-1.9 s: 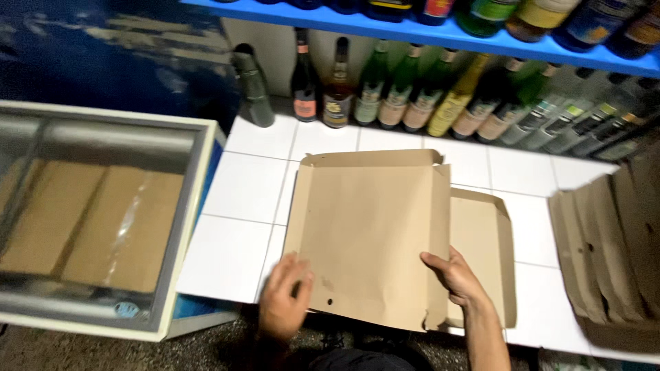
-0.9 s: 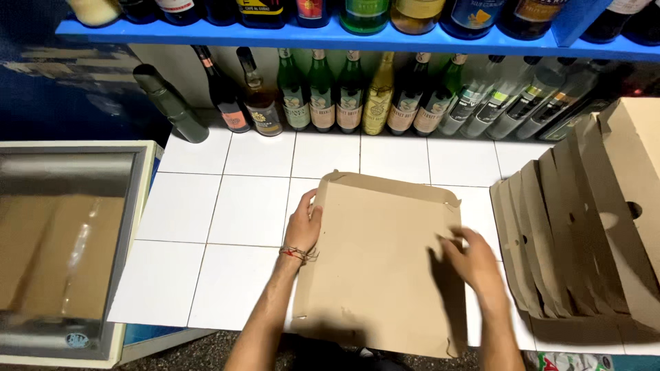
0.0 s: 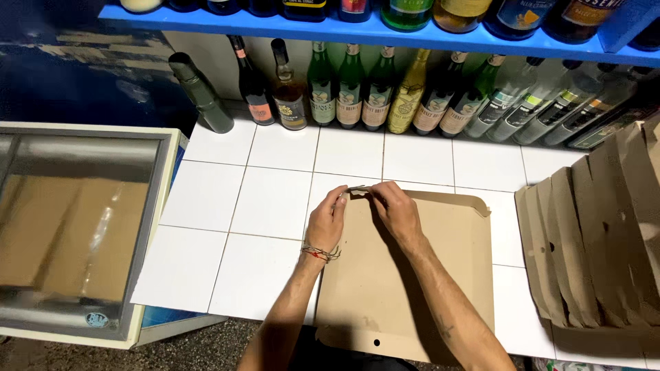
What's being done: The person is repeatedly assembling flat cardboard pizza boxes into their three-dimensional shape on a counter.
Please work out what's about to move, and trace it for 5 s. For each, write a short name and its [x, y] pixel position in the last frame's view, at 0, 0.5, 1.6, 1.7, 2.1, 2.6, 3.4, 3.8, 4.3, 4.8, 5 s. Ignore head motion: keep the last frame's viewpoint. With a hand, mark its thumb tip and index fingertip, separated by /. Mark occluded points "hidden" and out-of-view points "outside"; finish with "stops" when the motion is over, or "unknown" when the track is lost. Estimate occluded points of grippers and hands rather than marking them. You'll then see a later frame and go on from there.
cardboard pizza box half with round hole: [406, 276] [406, 278] [410, 282] [408, 281] [406, 284] [417, 286] [425, 291] [421, 291] [413, 291] [405, 298] [403, 300]
left hand: [341, 199]/[346, 186] [335, 199]/[343, 190] [339, 210]/[345, 193] [338, 210]/[343, 194] [340, 212]/[344, 198] [411, 209]/[416, 186] [478, 200]/[469, 202] [466, 207]/[479, 207] [463, 213]/[468, 217] [463, 224]/[459, 226] [459, 222]/[453, 225]
right hand: [376, 198]/[370, 190] [373, 201]/[367, 192] [376, 203]/[371, 190] [382, 208]/[381, 193] [488, 237]/[513, 225] [488, 228]/[491, 219] [488, 237]/[485, 222] [485, 238]/[480, 226] [477, 238]/[485, 235] [473, 240]/[477, 233] [472, 242]/[475, 233]

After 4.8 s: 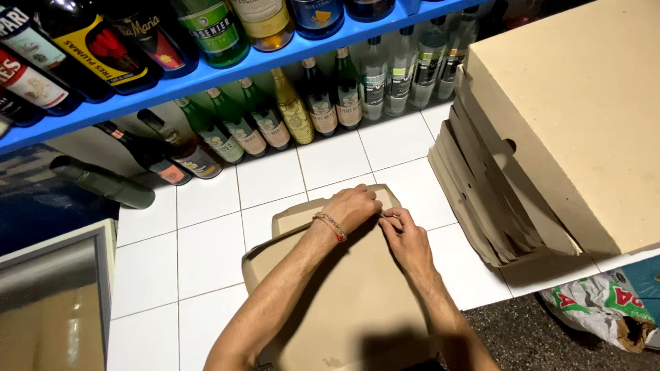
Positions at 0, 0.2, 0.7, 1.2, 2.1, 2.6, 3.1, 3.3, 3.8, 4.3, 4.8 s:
cardboard pizza box half with round hole: [342, 301] [342, 304] [341, 306] [344, 305] [354, 228] [339, 257] [332, 267] [331, 278] [330, 275] [335, 268] [339, 271]
left hand: [373, 209]/[372, 212] [372, 207]/[369, 213] [373, 209]/[376, 214] [368, 215]/[376, 216] [297, 324]/[295, 309] [292, 305]/[274, 291] [266, 256]/[274, 240] [264, 235]/[268, 227] [249, 229]/[255, 222] [251, 220]/[255, 217] [259, 225]/[262, 218]
right hand: [383, 222]/[386, 213] [382, 224]/[384, 214] [384, 227]/[384, 217] [384, 235]/[385, 222] [413, 258]/[414, 252] [363, 316]/[383, 297] outside outside [288, 272]/[296, 257] [282, 214]/[279, 209] [286, 220]/[280, 217]

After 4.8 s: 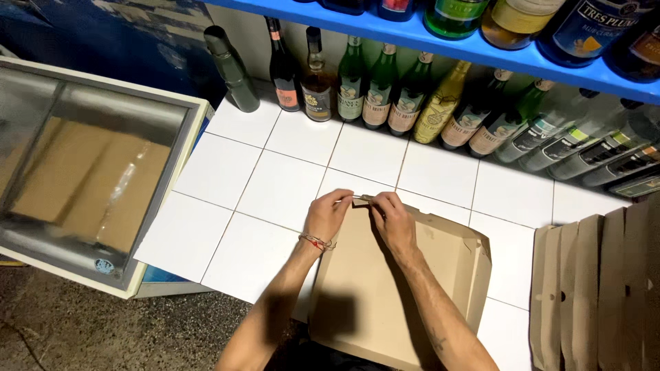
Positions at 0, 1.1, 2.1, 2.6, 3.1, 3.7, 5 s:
cardboard pizza box half with round hole: [398, 286] [403, 293] [404, 295] [406, 295] [400, 296] stops
left hand: [349, 199]/[354, 194] [348, 206]/[352, 203] [351, 216]/[357, 210] [353, 217]/[357, 208] [471, 229]/[499, 214] [469, 232]/[485, 234] [460, 234]/[477, 227]
right hand: [374, 208]/[371, 203] [375, 215]/[372, 211] [431, 234]/[439, 221] [486, 250]/[494, 245] [490, 258]/[494, 253] [486, 276]/[484, 264] [468, 274]/[467, 267]

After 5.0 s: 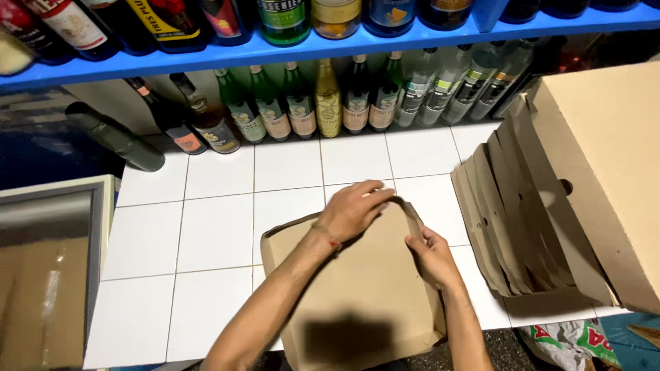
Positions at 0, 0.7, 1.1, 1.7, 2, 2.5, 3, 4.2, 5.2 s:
cardboard pizza box half with round hole: [353, 283] [381, 231] [359, 264] [370, 269] [357, 282] [348, 277] [343, 277] [337, 274] [336, 269]
cardboard pizza box half with edge notch: hidden [363, 288] [363, 288] [363, 288] [363, 288] [363, 288] [350, 275] [337, 275] [336, 269]
left hand: [379, 205]/[389, 193] [242, 231]/[280, 262] [272, 250]/[289, 245] [307, 317]/[311, 294] [303, 312]/[281, 327] [286, 303]/[276, 290] [288, 308]/[280, 288] [289, 305]/[277, 283] [271, 246]/[272, 236]
right hand: [405, 236]/[403, 230] [460, 216]/[468, 214] [445, 273]/[444, 247] [466, 313]/[457, 282] [439, 291]/[439, 292] [417, 296]/[425, 295] [412, 305]/[417, 287] [398, 292]/[401, 277] [388, 239]/[395, 233]

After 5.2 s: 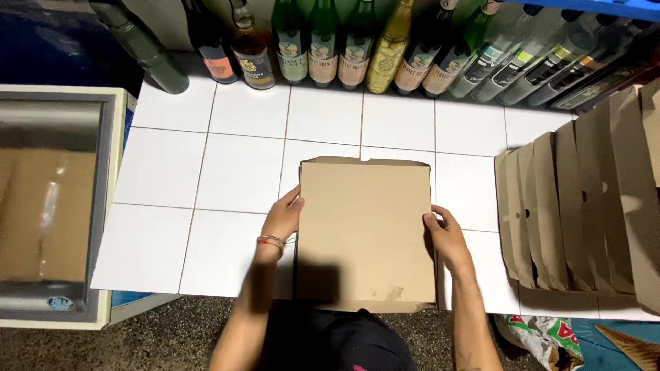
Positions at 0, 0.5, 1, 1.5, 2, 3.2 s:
cardboard pizza box half with round hole: [365, 233] [387, 193] hidden hidden hidden hidden
cardboard pizza box half with edge notch: [365, 233] [391, 174] [365, 205] [344, 215] [337, 232] [343, 229]
left hand: [302, 199]/[302, 188] [271, 184]/[275, 165] [281, 224]/[275, 204] [266, 225]/[252, 212] [262, 229]/[255, 213] [256, 228]/[263, 219]
right hand: [426, 213]/[430, 208] [467, 208]/[476, 185] [453, 239]/[458, 218] [422, 242]/[431, 213] [416, 266]/[419, 249] [416, 260]/[421, 254]

